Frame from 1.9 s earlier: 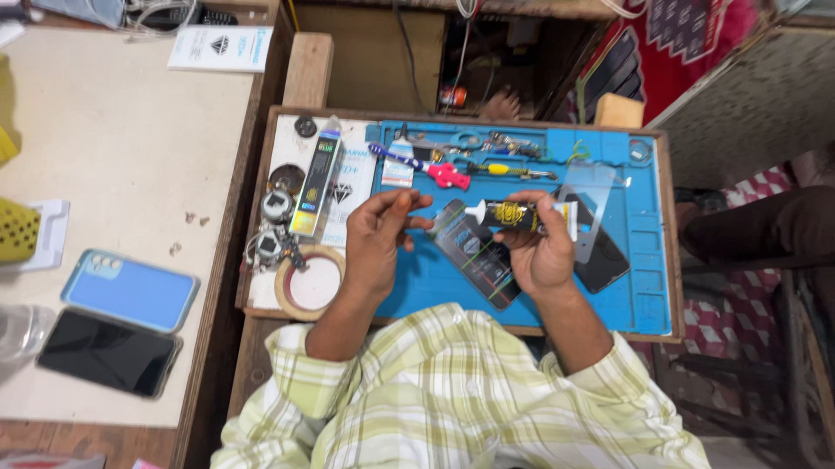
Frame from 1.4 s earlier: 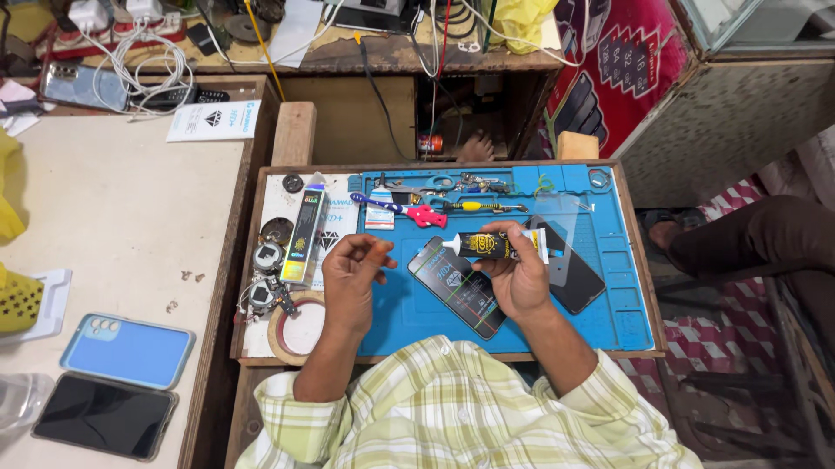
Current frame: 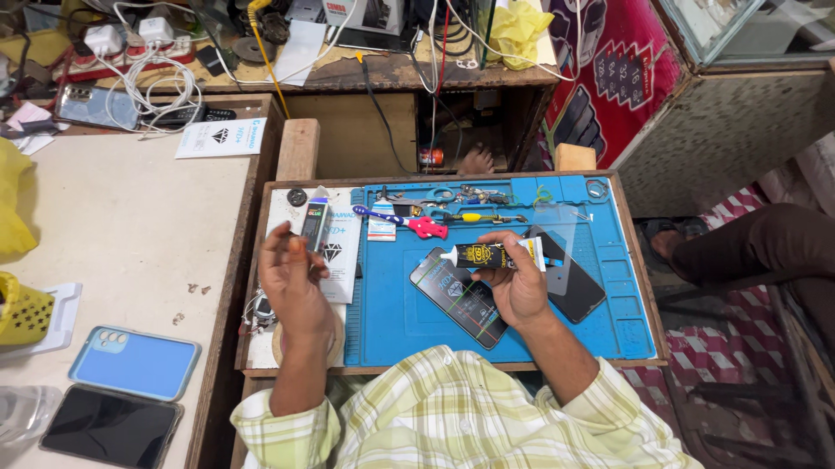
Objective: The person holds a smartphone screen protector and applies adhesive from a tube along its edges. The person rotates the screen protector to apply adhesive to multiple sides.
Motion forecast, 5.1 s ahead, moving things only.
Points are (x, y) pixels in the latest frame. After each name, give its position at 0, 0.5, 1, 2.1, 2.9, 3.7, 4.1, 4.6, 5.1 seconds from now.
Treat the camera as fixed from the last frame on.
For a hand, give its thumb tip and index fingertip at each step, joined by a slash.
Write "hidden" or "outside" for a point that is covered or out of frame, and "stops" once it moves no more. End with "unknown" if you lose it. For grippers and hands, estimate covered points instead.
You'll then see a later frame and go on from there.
black and white glue tube: (497, 255) (497, 254) (521, 249) (559, 221) (531, 247) (527, 255) (524, 261) (516, 262) (502, 263)
phone with black printed screen protector: (462, 297) (462, 297) (462, 297) (419, 262) (451, 275) (450, 285) (436, 290) stops
left hand: (298, 245)/(300, 241) (227, 244)/(230, 260) (449, 325)/(466, 258) (445, 275)/(417, 244) (468, 307)/(430, 247) (470, 307)/(436, 251) (449, 252)/(447, 242) (448, 256)/(450, 247) (436, 251)/(434, 248)
right hand: (513, 238)/(486, 240) (514, 235)/(486, 239) (551, 229)/(513, 233) (597, 222)/(557, 206) (557, 242)/(526, 229) (536, 259)/(523, 235) (521, 268)/(512, 239) (514, 271)/(505, 243) (495, 273)/(491, 246)

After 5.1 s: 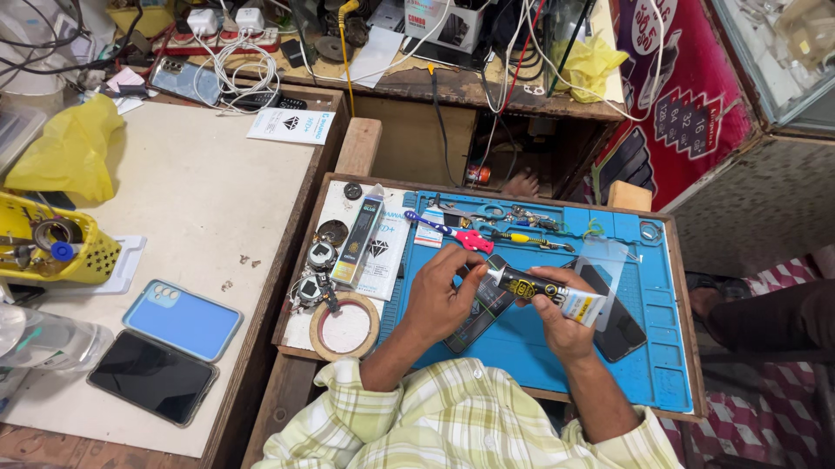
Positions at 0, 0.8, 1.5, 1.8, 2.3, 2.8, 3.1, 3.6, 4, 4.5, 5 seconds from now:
black and white glue tube: (545, 290) (538, 293) (554, 290) (560, 290) (565, 285) (569, 280) (566, 275) (564, 269) (564, 266) (572, 264) (572, 265)
left hand: (483, 268)/(482, 264) (473, 273)/(475, 264) (462, 259)/(464, 263) (458, 261)/(476, 268) (456, 255)/(482, 260) (446, 256)/(452, 274) (468, 268)/(470, 267) (439, 249)/(441, 272) (399, 236)/(381, 225) (479, 285)/(466, 283) (494, 304)/(477, 272)
right hand: (537, 299)/(536, 272) (528, 299)/(528, 274) (548, 293)/(543, 267) (566, 292)/(553, 268) (577, 285)/(558, 266) (587, 282)/(563, 264) (585, 274)/(561, 256) (580, 269)/(559, 253) (580, 265)/(560, 251) (590, 266)/(567, 249) (588, 266)/(565, 250)

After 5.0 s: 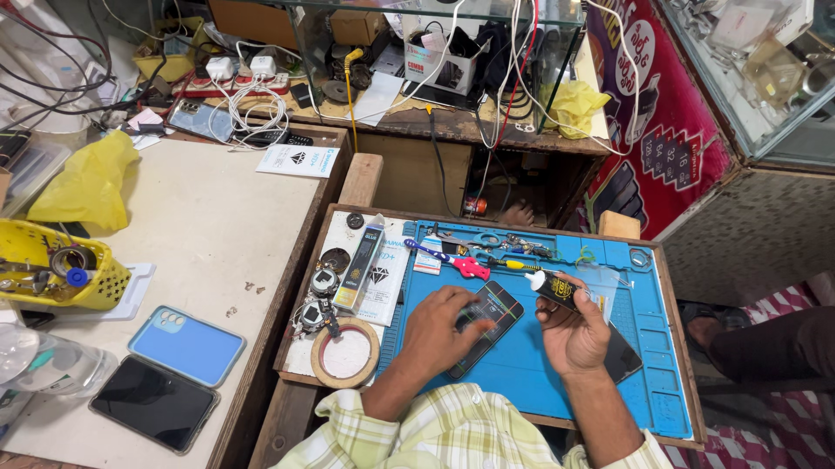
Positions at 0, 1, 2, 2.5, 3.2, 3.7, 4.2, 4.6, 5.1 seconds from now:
black and white glue tube: (566, 292) (579, 294) (568, 320) (556, 342) (557, 332) (556, 328) (561, 327) (567, 315) (554, 327)
phone with black printed screen protector: (479, 328) (482, 325) (464, 291) (465, 298) (469, 304) (473, 309) (483, 319) (469, 308) (462, 308)
left hand: (492, 331)/(475, 299) (493, 346)/(472, 280) (449, 293)/(461, 271) (468, 301)/(465, 284) (470, 301)/(472, 289) (479, 308)/(476, 297) (488, 322)/(484, 306) (479, 304)/(475, 289) (471, 303)/(464, 291)
right hand: (582, 293)/(560, 277) (598, 294)/(576, 279) (575, 319)/(562, 302) (548, 342)/(550, 319) (548, 330)/(549, 310) (544, 328)/(551, 305) (552, 327)/(560, 303) (559, 317)/(563, 293) (557, 327)/(549, 303)

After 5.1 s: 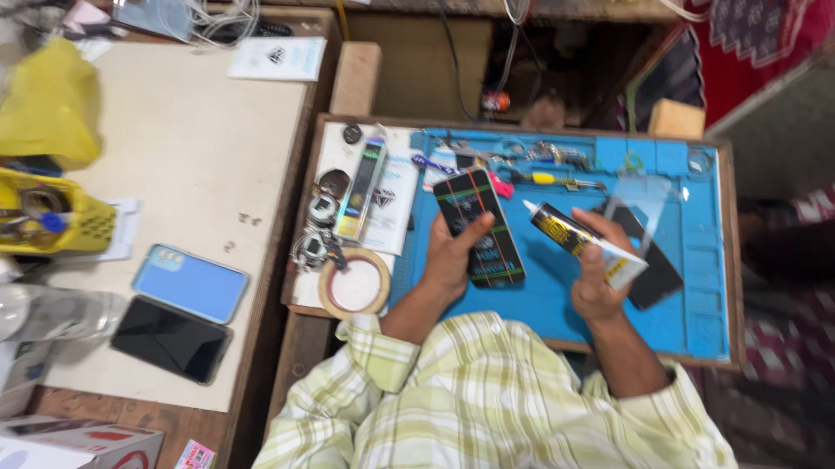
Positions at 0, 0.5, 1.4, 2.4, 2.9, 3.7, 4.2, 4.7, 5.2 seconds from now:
black and white glue tube: (586, 245) (572, 253) (578, 265) (574, 267) (579, 269) (581, 272) (582, 276) (583, 286) (590, 295)
right hand: (590, 246)/(581, 216) (567, 261)/(572, 226) (575, 264)/(570, 244) (568, 262)/(565, 246) (571, 261)/(568, 246) (573, 261)/(571, 252) (573, 266)/(571, 256) (575, 277)/(571, 266) (583, 284)/(578, 272)

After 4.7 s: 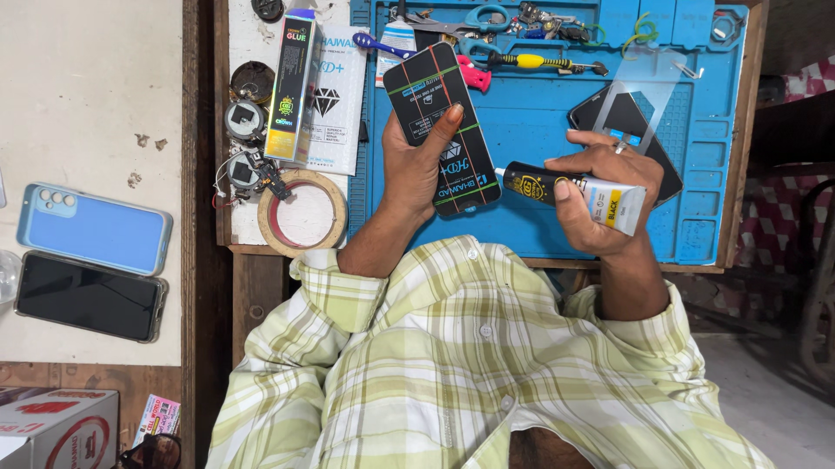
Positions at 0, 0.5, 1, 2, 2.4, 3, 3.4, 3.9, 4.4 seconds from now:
black and white glue tube: (570, 191) (576, 200) (612, 123) (590, 153) (584, 139) (586, 163) (575, 174) (571, 172) (567, 171)
phone with black printed screen protector: (442, 129) (442, 129) (455, 143) (451, 137) (449, 120) (450, 131) stops
left hand: (457, 111)/(446, 100) (453, 109)/(446, 95) (467, 124)/(465, 107) (464, 113)/(459, 103) (462, 94)/(455, 82) (463, 106)/(457, 94) (468, 113)/(461, 101) (471, 115)/(463, 104) (474, 119)/(465, 105)
right hand: (561, 182)/(557, 168) (570, 189)/(565, 173) (621, 125)/(604, 91) (590, 155)/(585, 118) (583, 134)/(577, 104) (586, 158)/(579, 126) (573, 171)/(566, 140) (569, 169)/(561, 143) (561, 167)/(557, 144)

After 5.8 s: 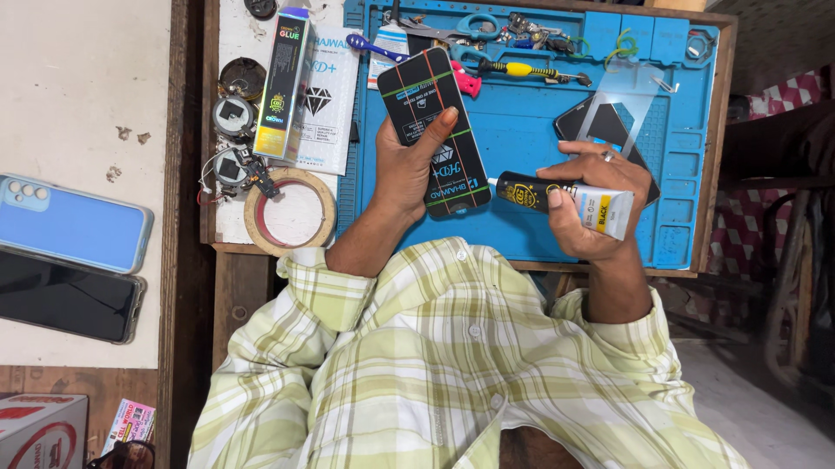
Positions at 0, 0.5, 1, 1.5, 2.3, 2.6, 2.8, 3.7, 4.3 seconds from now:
black and white glue tube: (561, 199) (592, 180) (566, 182) (564, 182) (565, 167) (616, 119) (627, 98) (605, 137) (555, 172)
phone with black printed screen protector: (433, 133) (437, 139) (442, 143) (444, 144) (449, 149) (449, 141) (447, 131) (461, 122) (460, 124)
left hand: (452, 114)/(443, 104) (456, 123)/(451, 112) (464, 132)/(458, 118) (467, 132)/(460, 118) (474, 136)/(465, 120) (460, 115)/(459, 105) (435, 95)/(449, 90) (421, 104)/(454, 103) (433, 104)/(457, 105)
right hand: (554, 189)/(548, 176) (589, 181)/(579, 152) (560, 177)/(561, 150) (558, 177)/(558, 154) (559, 156)/(563, 141) (633, 118)/(625, 88) (646, 101)/(634, 69) (617, 133)/(609, 108) (546, 167)/(547, 146)

